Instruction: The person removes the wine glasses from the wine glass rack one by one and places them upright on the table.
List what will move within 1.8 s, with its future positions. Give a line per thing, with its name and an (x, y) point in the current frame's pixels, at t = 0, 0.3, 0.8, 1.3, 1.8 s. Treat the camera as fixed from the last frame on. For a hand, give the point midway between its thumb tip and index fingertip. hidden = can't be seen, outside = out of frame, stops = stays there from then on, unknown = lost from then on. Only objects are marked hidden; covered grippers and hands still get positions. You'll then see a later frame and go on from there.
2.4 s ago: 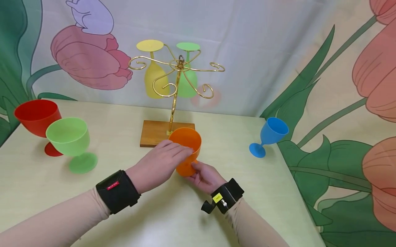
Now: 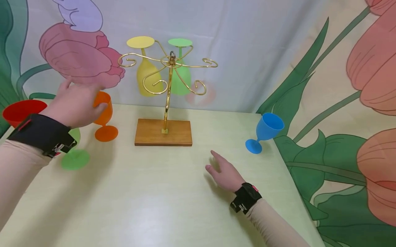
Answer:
left hand: (111, 101) (125, 91) (164, 100) (162, 92) (163, 93)
right hand: (203, 154) (204, 150) (206, 142) (213, 135) (203, 40)

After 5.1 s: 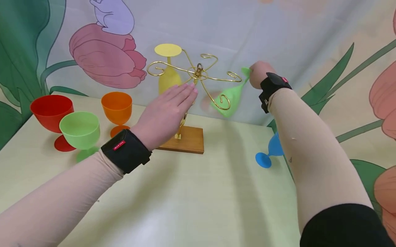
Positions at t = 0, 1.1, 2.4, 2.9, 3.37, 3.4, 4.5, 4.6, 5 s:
green plastic wine glass: (233, 96) (198, 148) (189, 156) (152, 148) (127, 133) (126, 133) (117, 133) stops
left hand: (187, 103) (204, 129) (183, 166) (150, 160) (133, 144) (132, 143) (125, 139) (127, 137) (134, 105)
right hand: (240, 82) (201, 155) (190, 162) (205, 151) unknown

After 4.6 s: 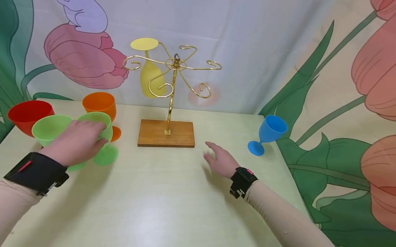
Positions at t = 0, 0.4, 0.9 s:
left hand: (112, 138) (113, 105) (124, 57)
right hand: (200, 145) (202, 132) (199, 93)

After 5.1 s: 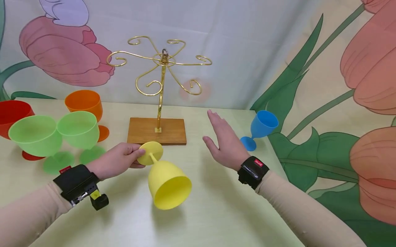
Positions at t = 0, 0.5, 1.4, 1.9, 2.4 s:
yellow plastic wine glass: (165, 178) (163, 160) (160, 149) (174, 138) (217, 120)
left hand: (151, 152) (154, 162) (152, 161) (152, 153) (152, 152)
right hand: (200, 124) (182, 135) (161, 156) (173, 143) (207, 119)

